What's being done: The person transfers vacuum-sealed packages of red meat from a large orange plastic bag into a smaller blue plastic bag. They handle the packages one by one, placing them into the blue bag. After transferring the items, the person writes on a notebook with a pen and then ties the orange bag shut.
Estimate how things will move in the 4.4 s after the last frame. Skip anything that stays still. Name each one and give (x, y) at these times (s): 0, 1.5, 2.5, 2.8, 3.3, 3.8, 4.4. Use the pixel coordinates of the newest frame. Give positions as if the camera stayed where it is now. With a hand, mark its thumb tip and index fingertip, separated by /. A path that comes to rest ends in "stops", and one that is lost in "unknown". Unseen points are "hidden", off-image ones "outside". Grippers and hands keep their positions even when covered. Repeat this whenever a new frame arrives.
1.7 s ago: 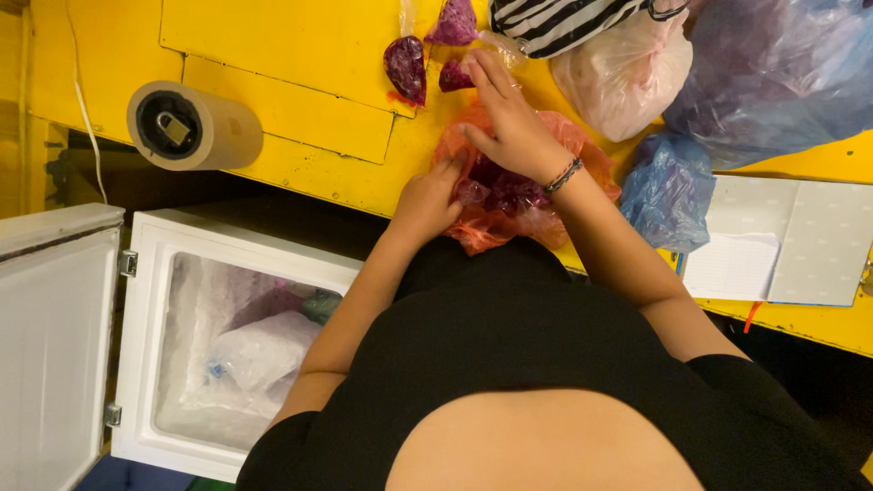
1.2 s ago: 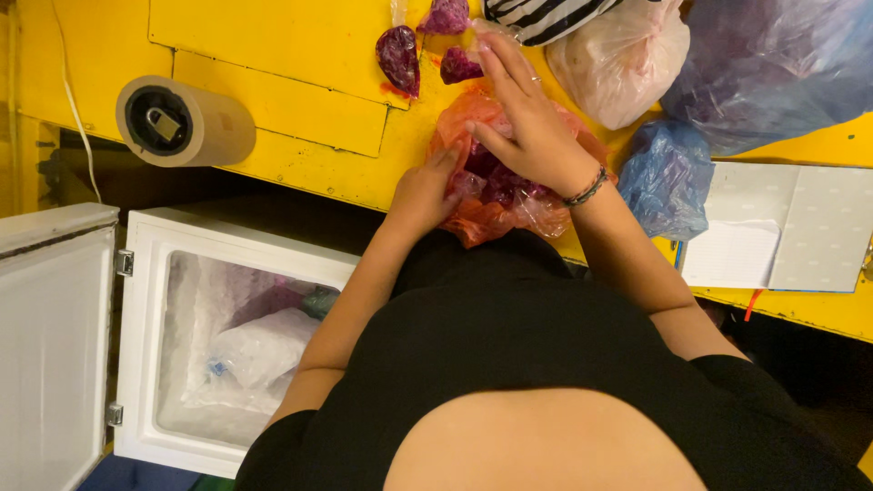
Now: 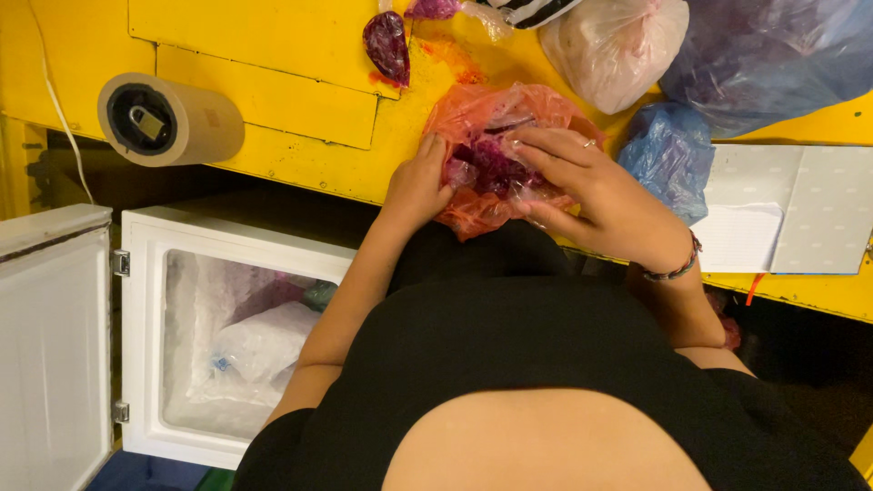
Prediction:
orange plastic bag: (505, 157) (509, 158) (492, 170) stops
light purple triangular packet: (432, 8) (432, 8) (432, 8) outside (440, 8) (448, 39) (458, 58)
right hand: (523, 214)/(510, 147) (491, 196)/(503, 178) (460, 86)/(450, 24) (459, 72)/(447, 36) (462, 91)/(460, 42) (472, 105)/(473, 57) (475, 107)/(476, 55)

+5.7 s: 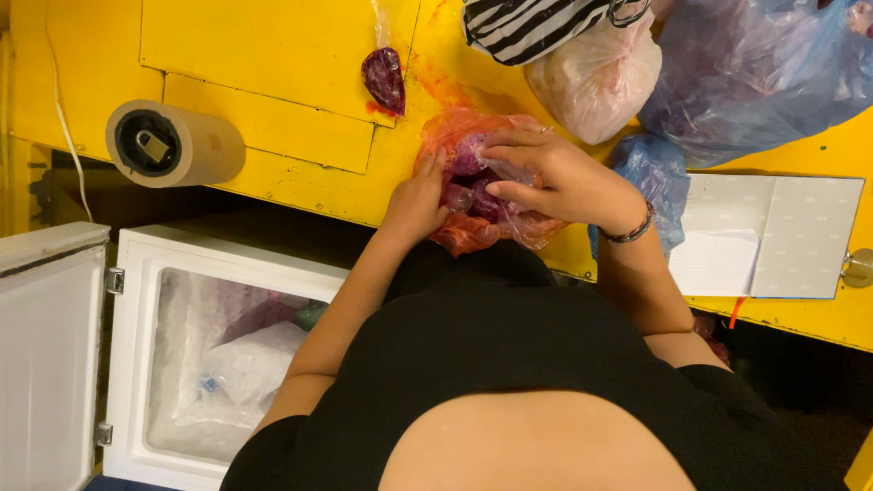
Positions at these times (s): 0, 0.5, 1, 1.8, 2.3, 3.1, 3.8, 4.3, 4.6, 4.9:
light purple triangular packet: (469, 154) (468, 160) (472, 166) (464, 174) (451, 178) stops
dark red oval packet: (383, 79) (383, 79) (383, 79) (383, 79) (383, 79) (380, 78) (381, 88) (395, 103) (407, 121) (410, 126)
right hand: (493, 196)/(484, 157) (485, 203)/(481, 171) (474, 219)/(485, 210) (465, 191)/(464, 168) (445, 152)/(438, 121) (400, 137)/(371, 77) (402, 113)/(381, 65) (406, 122)/(394, 92) (415, 130)/(405, 108) (417, 136)/(407, 107)

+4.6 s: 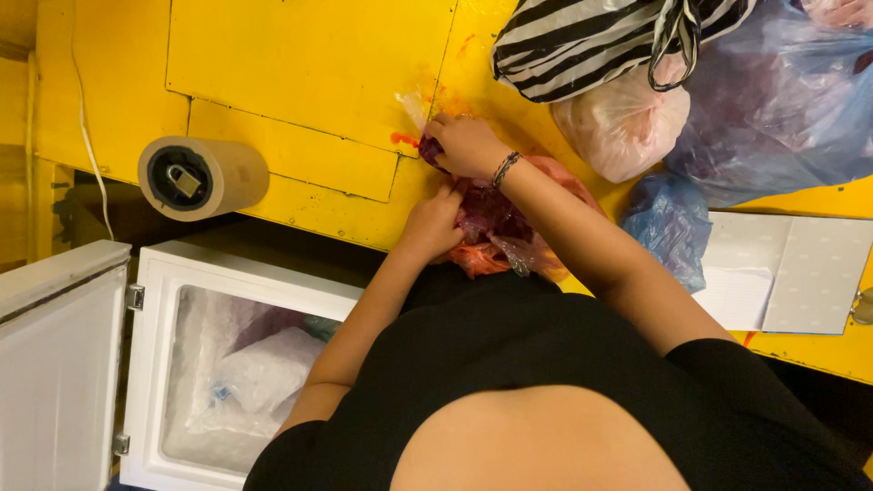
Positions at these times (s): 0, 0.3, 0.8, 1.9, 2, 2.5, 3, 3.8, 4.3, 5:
dark red oval packet: (432, 149) (435, 154) (437, 155) (439, 158) (440, 159) (443, 153) (451, 146) (492, 152) (529, 184) (521, 203)
right hand: (440, 158)/(431, 136) (442, 164)/(434, 136) (445, 165)/(435, 140) (446, 174)/(440, 144) (447, 173)/(441, 144) (446, 169)/(442, 143) (450, 165)/(449, 135) (485, 173)/(495, 139) (515, 198)/(532, 167) (516, 218)/(520, 193)

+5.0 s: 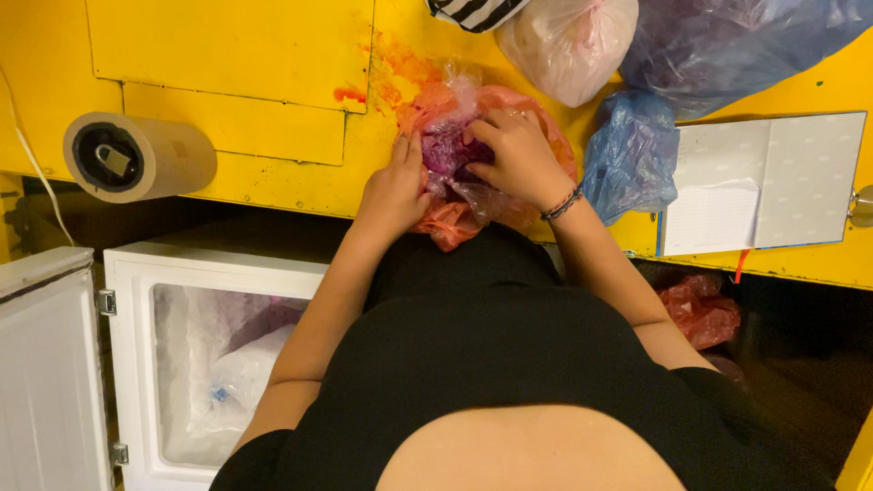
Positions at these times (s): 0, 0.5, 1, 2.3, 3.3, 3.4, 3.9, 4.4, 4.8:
orange plastic bag: (480, 161) (486, 170) (481, 167) (486, 150) (440, 125) (442, 124) (463, 140) (477, 169) (462, 175)
pen with black grip: hidden hidden hidden hidden hidden hidden (665, 168) (642, 193) (640, 189)
left hand: (429, 195)/(414, 130) (424, 193)/(412, 126) (439, 191)/(416, 122) (514, 199)/(548, 144) (478, 176)/(486, 160) (476, 177)/(488, 160) (536, 195)/(541, 182) (575, 218)/(568, 208) (567, 214)/(569, 199)
right hand: (472, 171)/(471, 143) (487, 174)/(485, 152) (499, 177)/(497, 140) (530, 195)/(530, 175) (493, 183)/(493, 166) (493, 181)/(493, 165) (554, 197)/(559, 185) (621, 204)/(628, 194) (622, 202)/(632, 195)

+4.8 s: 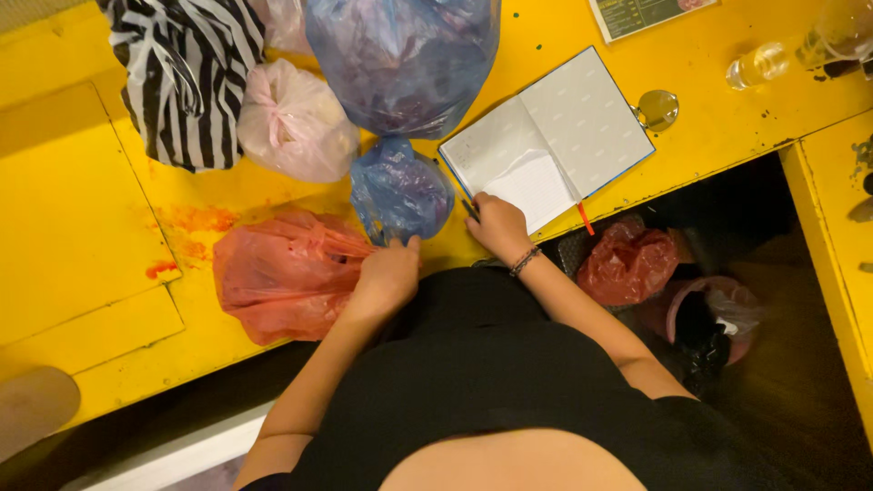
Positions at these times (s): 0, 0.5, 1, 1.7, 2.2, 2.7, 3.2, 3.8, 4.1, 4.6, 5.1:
pen with black grip: (468, 206) (459, 185) (532, 171) (523, 194) (535, 185) (528, 186) (530, 184) (525, 178) (524, 154) stops
left hand: (411, 260)/(411, 244) (409, 254)/(408, 238) (417, 254)/(410, 244) (435, 257)/(413, 247) stops
right hand: (467, 219)/(476, 208) (472, 209)/(478, 207) (491, 167)/(502, 162) (489, 185)/(501, 184) (495, 182)/(506, 180) (491, 179)/(500, 175) (495, 180)/(499, 175) (494, 175)/(493, 171) (489, 165)/(492, 161) stops

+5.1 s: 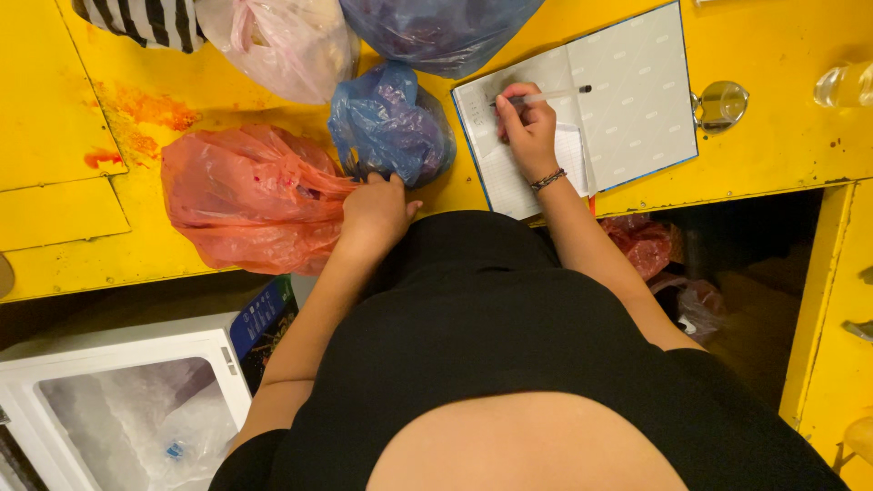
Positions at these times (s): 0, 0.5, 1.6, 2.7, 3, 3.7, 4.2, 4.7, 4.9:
pen with black grip: (540, 97) (536, 96) (526, 99) stops

